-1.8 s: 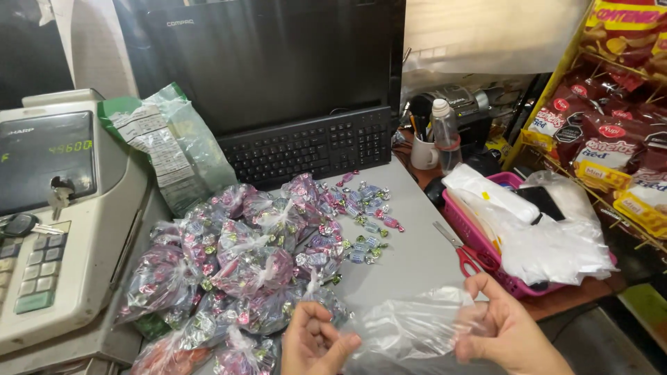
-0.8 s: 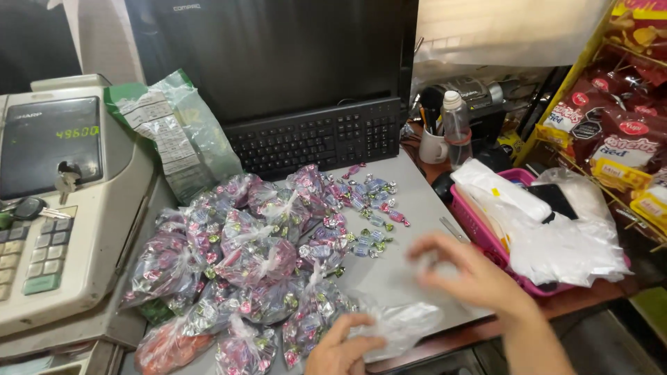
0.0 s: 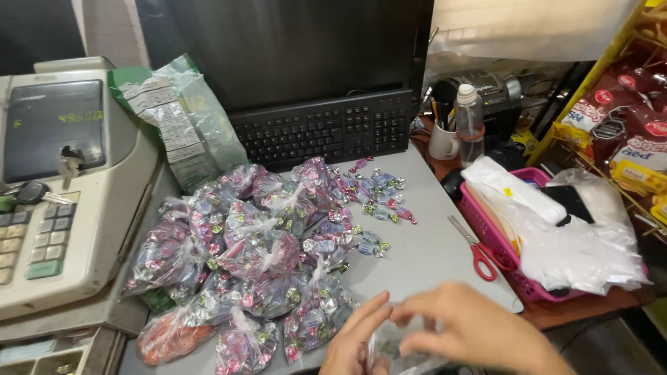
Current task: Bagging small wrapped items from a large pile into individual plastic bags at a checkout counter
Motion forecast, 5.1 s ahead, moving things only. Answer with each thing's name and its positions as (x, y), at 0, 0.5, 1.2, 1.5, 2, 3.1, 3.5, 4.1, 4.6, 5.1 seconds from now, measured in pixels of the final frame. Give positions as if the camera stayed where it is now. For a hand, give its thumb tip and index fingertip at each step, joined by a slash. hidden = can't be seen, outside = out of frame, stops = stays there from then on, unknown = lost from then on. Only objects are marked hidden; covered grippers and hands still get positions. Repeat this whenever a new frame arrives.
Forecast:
clear plastic bag: (396, 349) (405, 344) (394, 328) (402, 323) (396, 273) (393, 273) (383, 273) (379, 276) (385, 273) (399, 262)
blue candy with green ends: (369, 248) (386, 264) hidden hidden hidden hidden hidden hidden hidden hidden
blue candy with green ends: (370, 237) (370, 237) (385, 246) hidden hidden hidden hidden hidden hidden hidden
pink wrapped candy: (403, 214) (403, 214) (403, 214) (403, 214) (427, 219) hidden hidden hidden hidden hidden
blue wrapped candy: hidden hidden hidden hidden hidden hidden hidden (395, 218) (411, 243) hidden
left hand: (375, 356)/(392, 309) (392, 356)/(388, 314) (387, 339)/(374, 292) (399, 338)/(383, 282) (396, 285)/(376, 236) (394, 285)/(371, 235) (383, 288)/(362, 241) (381, 292)/(358, 240) (389, 290)/(366, 241) (400, 288)/(377, 227)
right hand: (402, 331)/(400, 320) (390, 274)/(393, 271) (397, 263)/(415, 259) (407, 259)/(410, 259) (439, 228)/(438, 227) (399, 225)/(394, 220) (394, 193)/(376, 192) (395, 219)/(384, 211) (404, 252)/(420, 244) (410, 196)/(402, 188)

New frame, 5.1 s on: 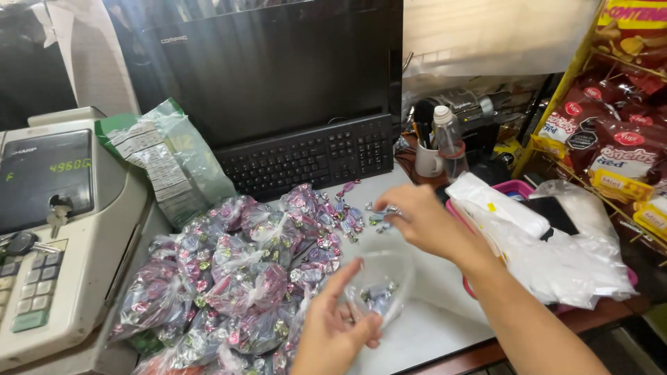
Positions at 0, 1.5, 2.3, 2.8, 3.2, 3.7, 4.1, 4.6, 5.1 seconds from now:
clear plastic bag: (377, 292) (374, 292) (360, 301) (365, 302) (363, 304) (368, 303) (373, 313) (378, 313) (375, 318)
pink wrapped candy: (348, 187) (348, 187) (348, 192) (367, 211) hidden hidden hidden hidden hidden
left hand: (379, 320)/(355, 256) (375, 310)/(354, 258) (358, 320)/(341, 272) (361, 321)/(341, 270) (363, 324)/(341, 271) (366, 325)/(345, 271) (376, 338)/(351, 279) (383, 338)/(366, 284) (376, 349)/(358, 289)
right hand: (388, 222)/(379, 214) (379, 265)/(364, 249) (362, 197)/(342, 193) (365, 213)/(364, 220) (352, 206)/(349, 201) (370, 234)/(389, 221) (340, 220)/(344, 208) (383, 210)/(382, 204) (373, 236)/(379, 231)

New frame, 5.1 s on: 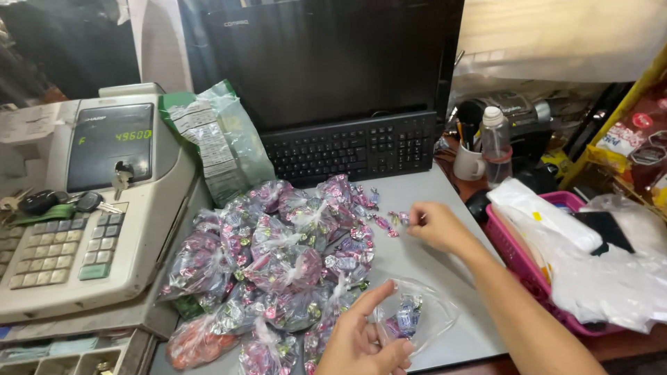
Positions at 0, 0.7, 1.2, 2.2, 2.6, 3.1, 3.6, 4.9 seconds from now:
clear plastic bag: (412, 316) (417, 323) (412, 304) (417, 317) (416, 313) (418, 308) (419, 329) (422, 329)
blue wrapped candy: hidden (361, 248) (413, 255) hidden hidden hidden hidden hidden
pink wrapped candy: hidden hidden (449, 206) (415, 208) hidden hidden hidden hidden
pink wrapped candy: hidden hidden (435, 226) (435, 226) (435, 226) (421, 257) hidden hidden
left hand: (413, 346)/(394, 286) (415, 348)/(400, 293) (415, 326)/(390, 267) (414, 336)/(395, 277) (412, 337)/(388, 276) (418, 327)/(391, 266) (411, 356)/(400, 296) (424, 366)/(408, 295)
right hand: (409, 236)/(416, 232) (379, 254)/(353, 259) (412, 263)/(401, 260) (414, 213)/(417, 214) (416, 210)/(416, 203) (418, 271)/(432, 259) (429, 229)/(428, 227) (409, 242)/(417, 230)

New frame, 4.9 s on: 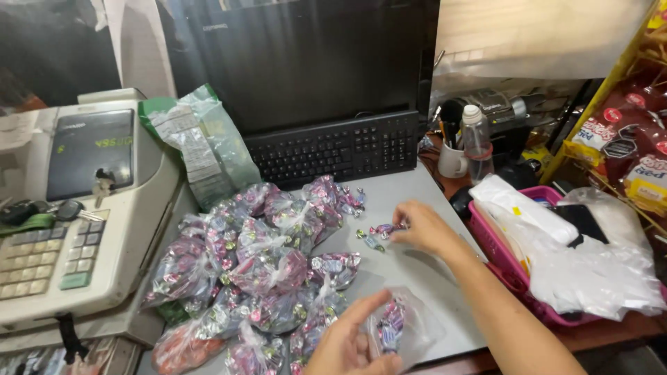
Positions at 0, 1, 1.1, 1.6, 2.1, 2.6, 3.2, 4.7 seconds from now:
clear plastic bag: (401, 325) (402, 330) (396, 322) (383, 312) (383, 308) (386, 306) (388, 309) (379, 316)
blue candy with green ends: (370, 241) (374, 237) (381, 267) hidden hidden hidden hidden hidden
blue wrapped candy: hidden hidden hidden hidden hidden (352, 210) (373, 261) hidden
left hand: (402, 360)/(388, 293) (403, 367)/(391, 302) (397, 349)/(378, 289) (381, 331)/(359, 274) (381, 326)/(359, 270) (381, 329)/(365, 278) (385, 323)/(363, 270) (379, 330)/(358, 274)
right hand: (392, 240)/(399, 228) (387, 251)/(392, 247) (387, 280)/(407, 268) (399, 239)/(402, 235) (356, 206)/(352, 191) (358, 212)/(345, 212) (370, 248)/(369, 244) (400, 241)/(419, 235)

